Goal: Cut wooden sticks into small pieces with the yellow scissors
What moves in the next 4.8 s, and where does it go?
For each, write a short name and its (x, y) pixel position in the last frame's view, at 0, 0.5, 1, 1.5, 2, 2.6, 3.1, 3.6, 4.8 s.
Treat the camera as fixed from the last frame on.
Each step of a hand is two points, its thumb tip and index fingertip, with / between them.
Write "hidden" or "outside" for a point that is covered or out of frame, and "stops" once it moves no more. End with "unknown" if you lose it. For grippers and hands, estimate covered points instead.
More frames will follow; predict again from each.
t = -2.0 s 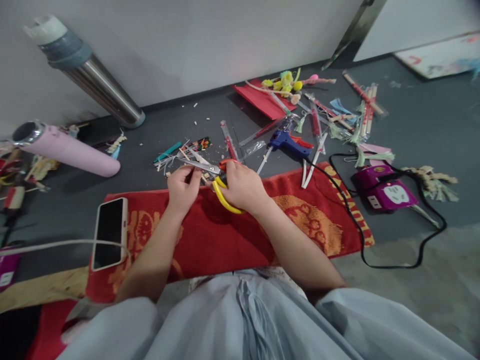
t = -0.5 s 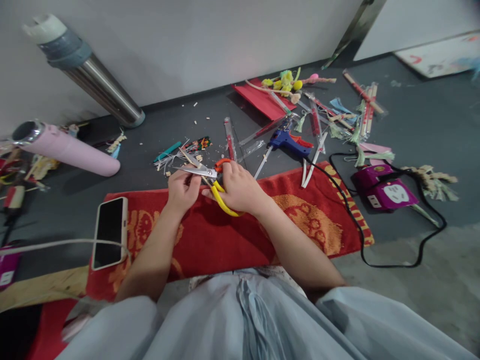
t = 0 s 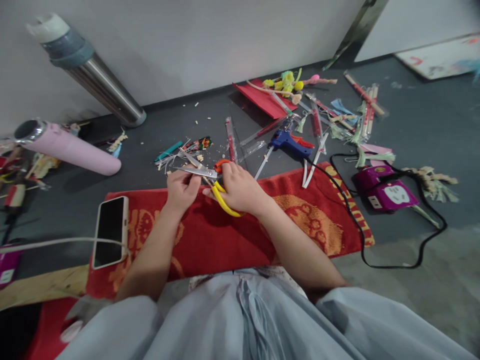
yellow and red handled scissors: (217, 179) (218, 178) (220, 181) (223, 179) (227, 168) (226, 170) (229, 168) (230, 165) (220, 177)
thin wooden stick: (191, 174) (192, 172) (193, 171) (195, 169) (196, 174) (205, 175) (203, 174) (195, 165) (196, 170)
left hand: (198, 172)/(200, 181) (199, 168)/(203, 172) (195, 169)/(199, 169) (198, 168)/(200, 167) (199, 172)/(203, 169) (208, 177)/(213, 162) (208, 175)/(206, 167) (194, 169)/(200, 171) (201, 168)/(204, 174)
right hand: (201, 191)/(219, 175) (203, 182)/(222, 172) (203, 185)/(223, 179) (204, 179)/(223, 183) (215, 171)/(236, 164) (218, 173)/(237, 167) (219, 170)/(239, 166) (218, 168)/(240, 162) (208, 179)/(225, 169)

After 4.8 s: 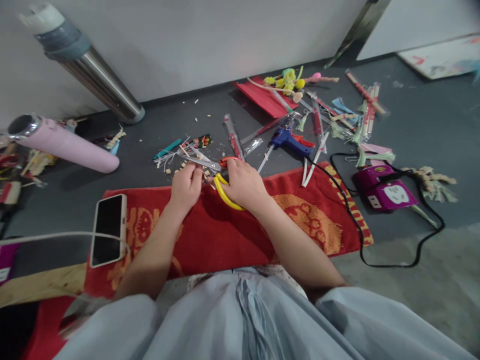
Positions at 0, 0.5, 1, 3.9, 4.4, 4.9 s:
yellow and red handled scissors: (220, 175) (219, 176) (220, 174) (218, 169) (225, 166) (220, 172)
thin wooden stick: (196, 168) (192, 166) (193, 169) (174, 148) (174, 148) (192, 160)
right hand: (207, 177)/(225, 167) (205, 177)/(224, 170) (206, 179)/(225, 167) (202, 168)/(213, 178) (211, 162)/(230, 170) (207, 173)/(229, 170)

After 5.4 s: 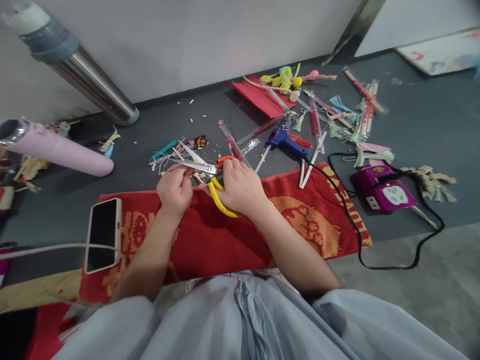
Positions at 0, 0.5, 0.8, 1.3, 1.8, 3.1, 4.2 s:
yellow and red handled scissors: (215, 177) (214, 179) (213, 180) (215, 178) (215, 179) (215, 180) (224, 173)
thin wooden stick: (188, 171) (188, 171) (185, 168) (188, 172) (188, 171) (189, 174) (172, 155)
left hand: (190, 170)/(193, 169) (188, 170)/(195, 169) (181, 167)/(189, 166) (186, 171)/(194, 174) (187, 172)/(194, 174) (192, 171)/(196, 179) (204, 186)/(202, 174)
right hand: (199, 183)/(221, 168) (200, 180)/(220, 172) (197, 181)/(220, 178) (199, 184)/(220, 172) (201, 181)/(220, 175) (200, 185)/(220, 174) (209, 167)/(225, 175)

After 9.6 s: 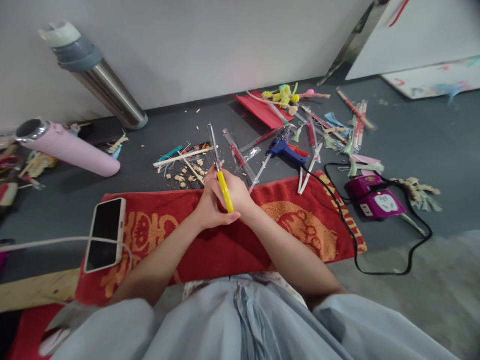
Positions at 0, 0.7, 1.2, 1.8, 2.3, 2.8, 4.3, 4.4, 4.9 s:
thin wooden stick: (183, 157) (183, 157) (183, 157) (183, 157) (183, 157) (183, 157) (196, 171) stops
left hand: (238, 220)/(223, 168) (238, 221)/(223, 168) (238, 220)/(223, 167) (239, 221)/(224, 169) (237, 219)/(223, 168) (240, 223)/(219, 166) (202, 171)/(206, 172) stops
right hand: (208, 178)/(212, 183) (209, 180)/(212, 183) (207, 178)/(212, 183) (208, 178)/(212, 183) (208, 179)/(212, 183) (207, 175)/(219, 180) (212, 179)/(231, 167) stops

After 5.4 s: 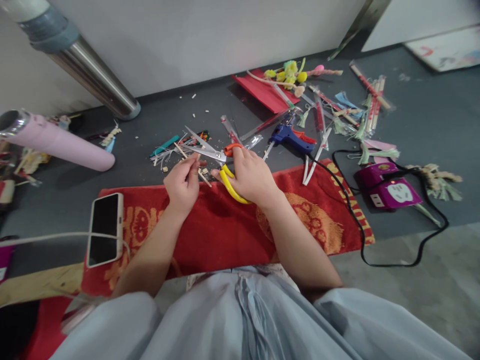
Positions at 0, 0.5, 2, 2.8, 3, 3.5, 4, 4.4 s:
yellow and red handled scissors: (225, 165) (224, 165) (224, 170) (223, 167) (219, 164) (223, 151) (206, 121) (207, 123)
thin wooden stick: (195, 160) (193, 162) (197, 162) (191, 159) (183, 157) (186, 140) (169, 97) (167, 96)
left hand: (196, 163)/(201, 157) (197, 164)/(201, 161) (198, 165)/(205, 164) (196, 163)/(203, 164) (191, 162)/(199, 161) (196, 152)/(203, 150) (184, 110)/(187, 118) (182, 119)/(188, 122)
right hand: (209, 170)/(228, 157) (209, 172)/(228, 158) (213, 172)/(229, 167) (209, 168)/(227, 161) (206, 166)/(222, 158) (208, 154)/(231, 152) (194, 121)/(218, 124) (199, 126)/(211, 120)

